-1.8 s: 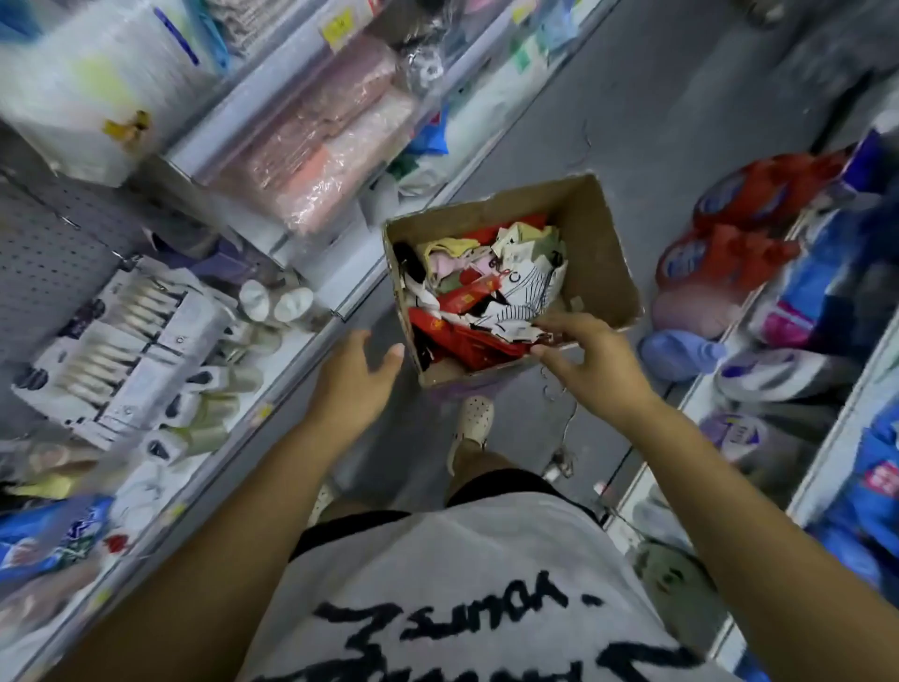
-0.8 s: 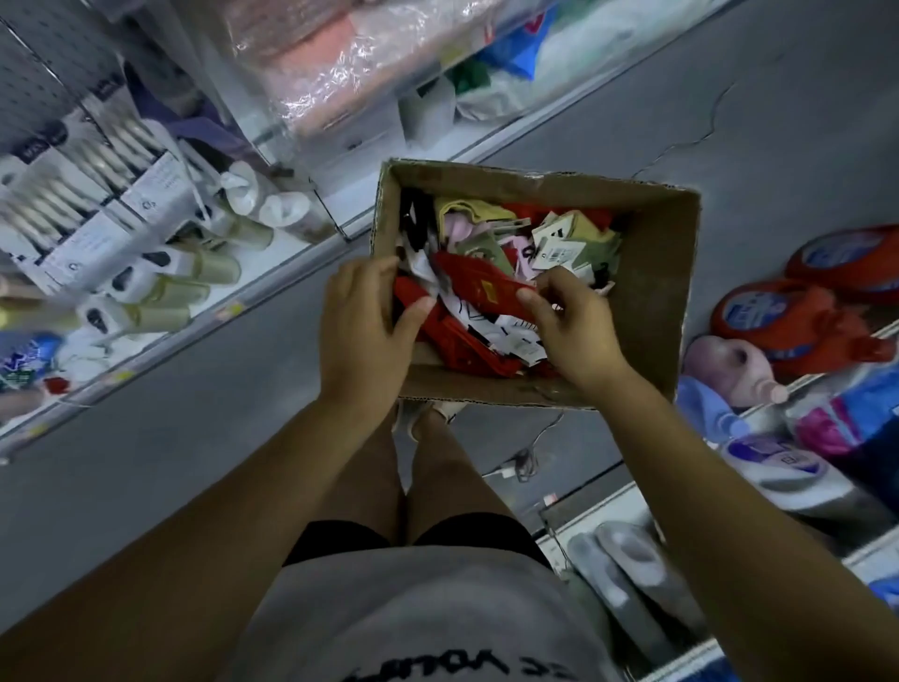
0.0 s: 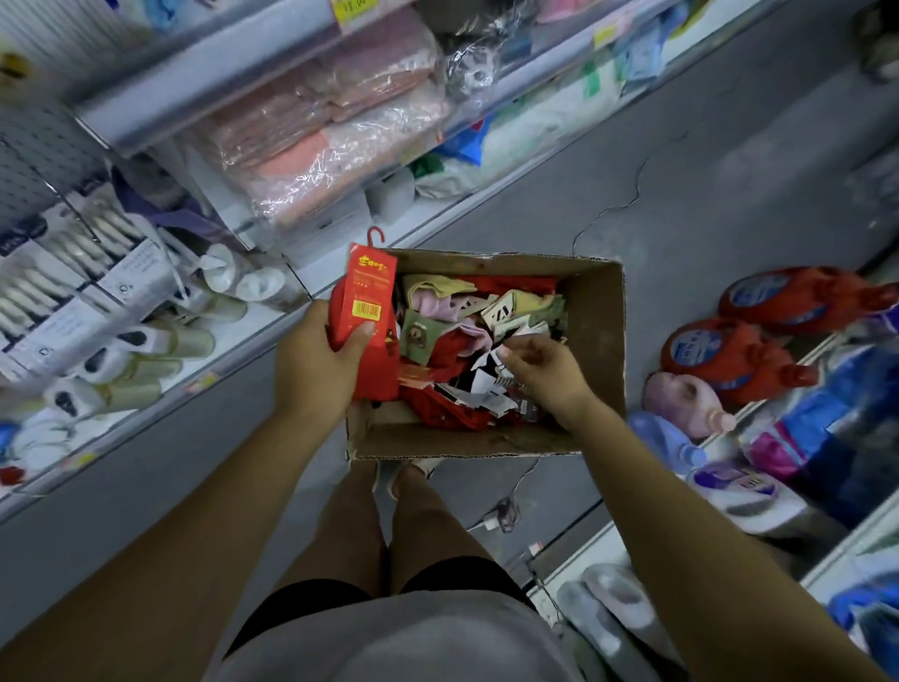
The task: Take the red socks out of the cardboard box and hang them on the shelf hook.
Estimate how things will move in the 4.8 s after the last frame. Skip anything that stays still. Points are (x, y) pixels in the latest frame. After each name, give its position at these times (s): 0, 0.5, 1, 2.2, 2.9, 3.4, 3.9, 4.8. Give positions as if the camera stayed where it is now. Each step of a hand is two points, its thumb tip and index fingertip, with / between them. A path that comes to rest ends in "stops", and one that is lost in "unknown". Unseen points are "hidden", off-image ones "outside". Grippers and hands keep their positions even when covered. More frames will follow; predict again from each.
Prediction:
red socks with gold emblem: (367, 323) (333, 353) (291, 346) (177, 286) hidden hidden hidden hidden
red socks with orange dot: (438, 394) (428, 386) (396, 385) (422, 416) outside hidden hidden hidden
left hand: (370, 321)/(355, 312) (332, 345)/(320, 338) (282, 340)/(284, 334) (166, 255)/(171, 227) unknown
right hand: (500, 351)/(506, 347) (424, 382)/(433, 360) (384, 422)/(375, 378) (462, 362)/(423, 364) outside unknown

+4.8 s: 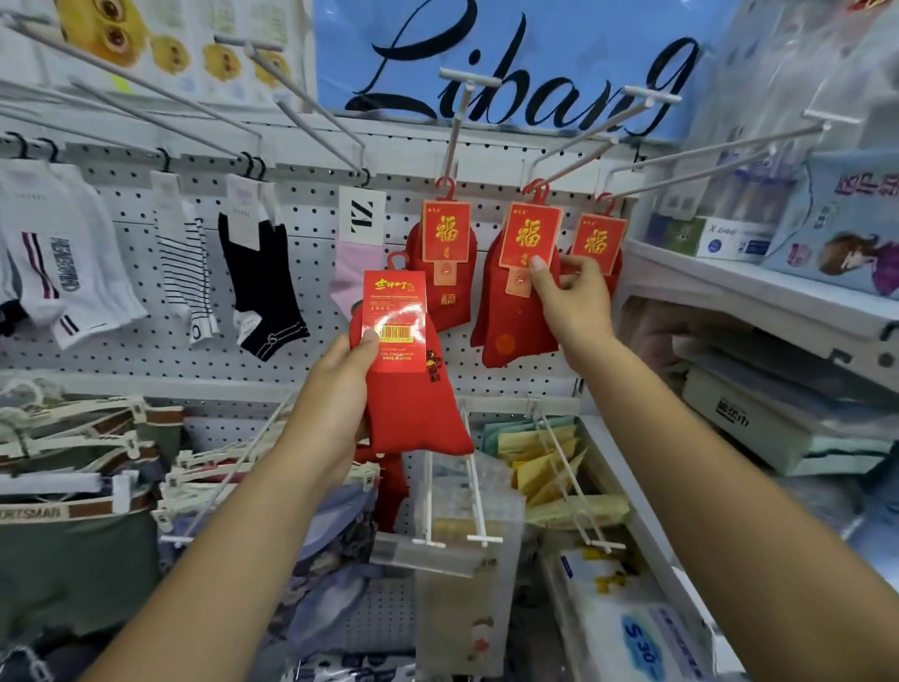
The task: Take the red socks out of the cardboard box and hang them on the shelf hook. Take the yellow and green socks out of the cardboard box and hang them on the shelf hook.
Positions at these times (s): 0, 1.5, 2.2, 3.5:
red socks with gold emblem: (405, 366) (544, 424) (598, 282) (575, 308)
left hand: (373, 330)/(394, 324) (528, 376)/(536, 382) (499, 196)/(453, 162) (458, 522)/(461, 461)
right hand: (534, 255)/(559, 258) (563, 388)/(554, 393) (637, 260)/(646, 256) (583, 559)/(616, 505)

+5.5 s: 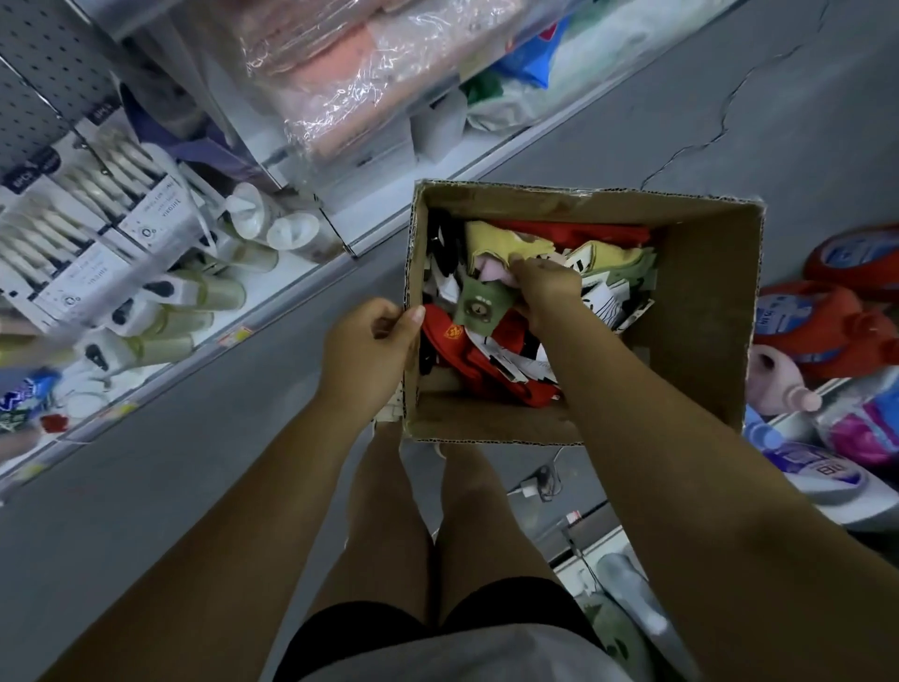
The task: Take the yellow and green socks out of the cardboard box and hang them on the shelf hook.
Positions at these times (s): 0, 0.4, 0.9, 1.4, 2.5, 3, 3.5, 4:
yellow bear socks: (503, 243) (516, 324) (522, 347) (503, 362) (555, 408) outside hidden hidden
green bear socks: (485, 305) (525, 391) (577, 395) (602, 382) (747, 393) outside hidden hidden
pink bear socks: (493, 269) (518, 366) (566, 340) (575, 336) (632, 337) stops
left hand: (416, 308)/(404, 336) (437, 315)/(413, 303) (509, 330)/(480, 353) (482, 314)/(476, 317) (503, 402)/(498, 329) outside unknown
right hand: (510, 261)/(514, 265) (544, 340)/(548, 358) (598, 342)/(598, 352) (628, 330)/(637, 351) (808, 305)/(791, 319) outside unknown

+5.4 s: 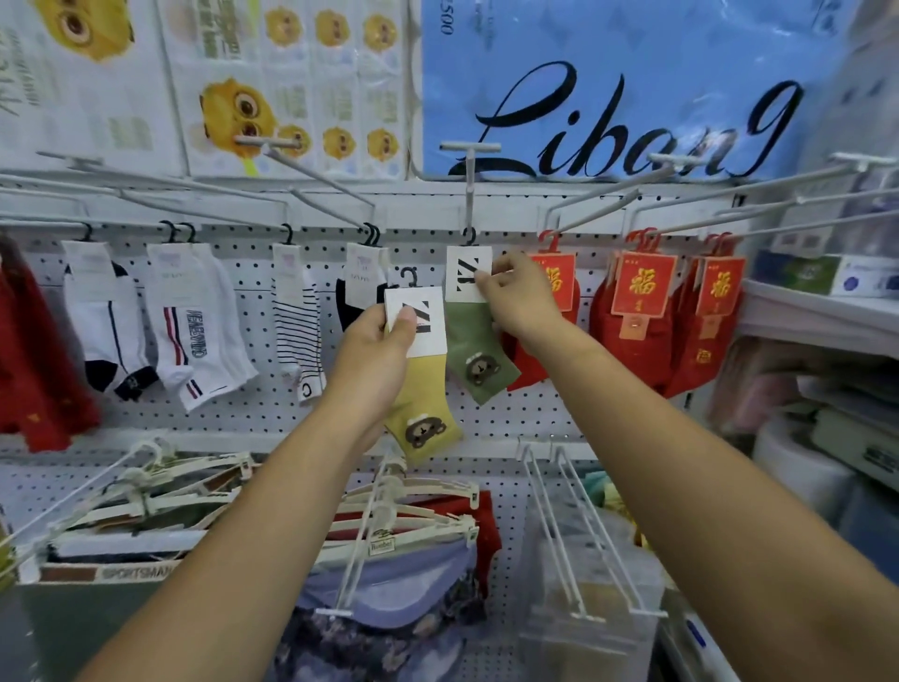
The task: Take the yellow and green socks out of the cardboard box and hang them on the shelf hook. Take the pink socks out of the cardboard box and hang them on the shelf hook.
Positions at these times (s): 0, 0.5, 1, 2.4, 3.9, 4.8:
yellow bear socks: (419, 373) (465, 372) (474, 324) (459, 332) stops
green bear socks: (476, 326) (464, 259) (464, 259) hidden hidden hidden
left hand: (406, 305)/(424, 310) (441, 299)/(446, 307) (393, 244)/(356, 217) outside outside outside
right hand: (480, 269)/(486, 274) (495, 289)/(493, 286) (488, 248)/(491, 246) outside outside unknown

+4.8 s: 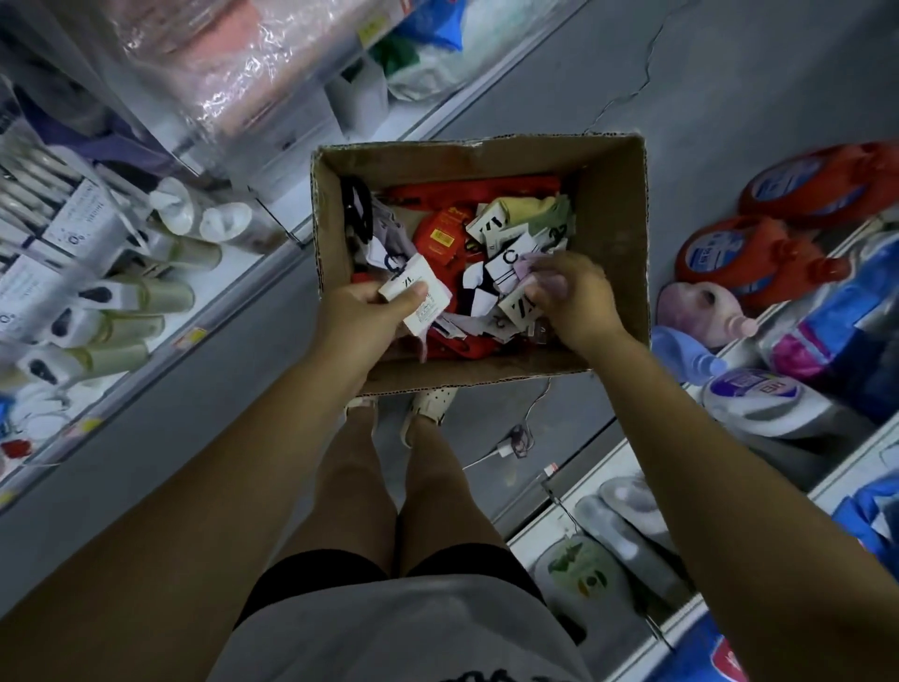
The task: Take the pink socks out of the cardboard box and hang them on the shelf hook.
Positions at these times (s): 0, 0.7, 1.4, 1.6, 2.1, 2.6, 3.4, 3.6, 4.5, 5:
pink bear socks: (416, 300) (382, 315) (92, 467) outside hidden hidden hidden hidden hidden hidden
pink bear socks: (535, 288) (513, 273) (303, 380) (86, 413) hidden hidden hidden hidden hidden hidden
left hand: (423, 290)/(421, 296) (383, 288)/(393, 290) (45, 414)/(102, 356) outside unknown
right hand: (525, 283)/(530, 266) (551, 268)/(545, 240) (234, 407)/(236, 371) outside unknown

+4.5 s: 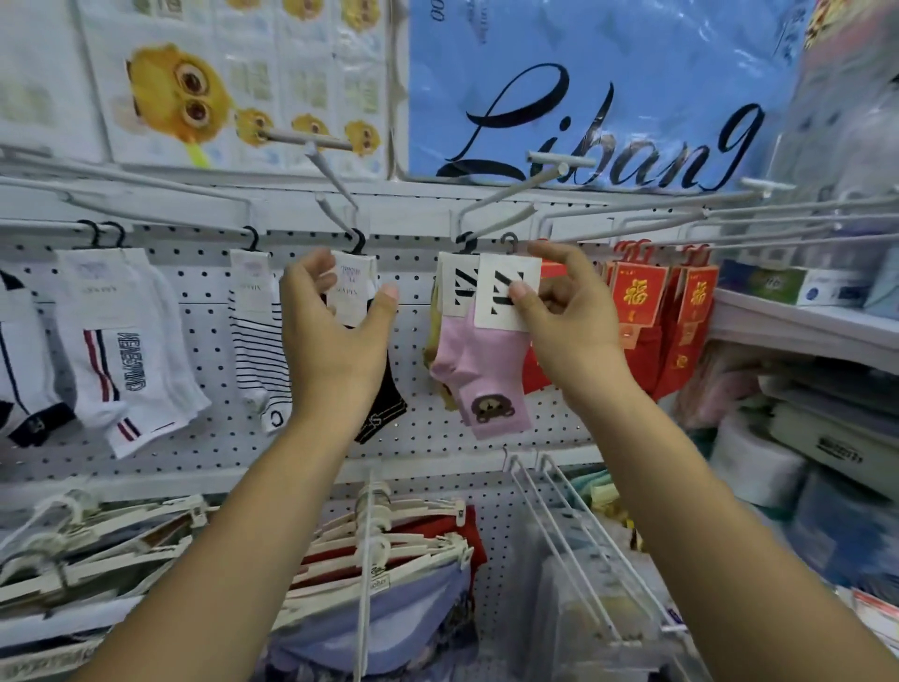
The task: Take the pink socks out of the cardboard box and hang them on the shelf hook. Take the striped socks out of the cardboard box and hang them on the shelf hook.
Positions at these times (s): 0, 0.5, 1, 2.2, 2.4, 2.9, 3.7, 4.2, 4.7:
pink bear socks: (497, 347) (466, 343) (449, 339) hidden hidden hidden hidden hidden hidden
left hand: (390, 282)/(335, 258) (380, 262)/(353, 228) (403, 343)/(379, 302) outside outside outside outside outside outside
right hand: (516, 283)/(526, 246) (482, 277)/(485, 234) (513, 325)/(550, 286) unknown

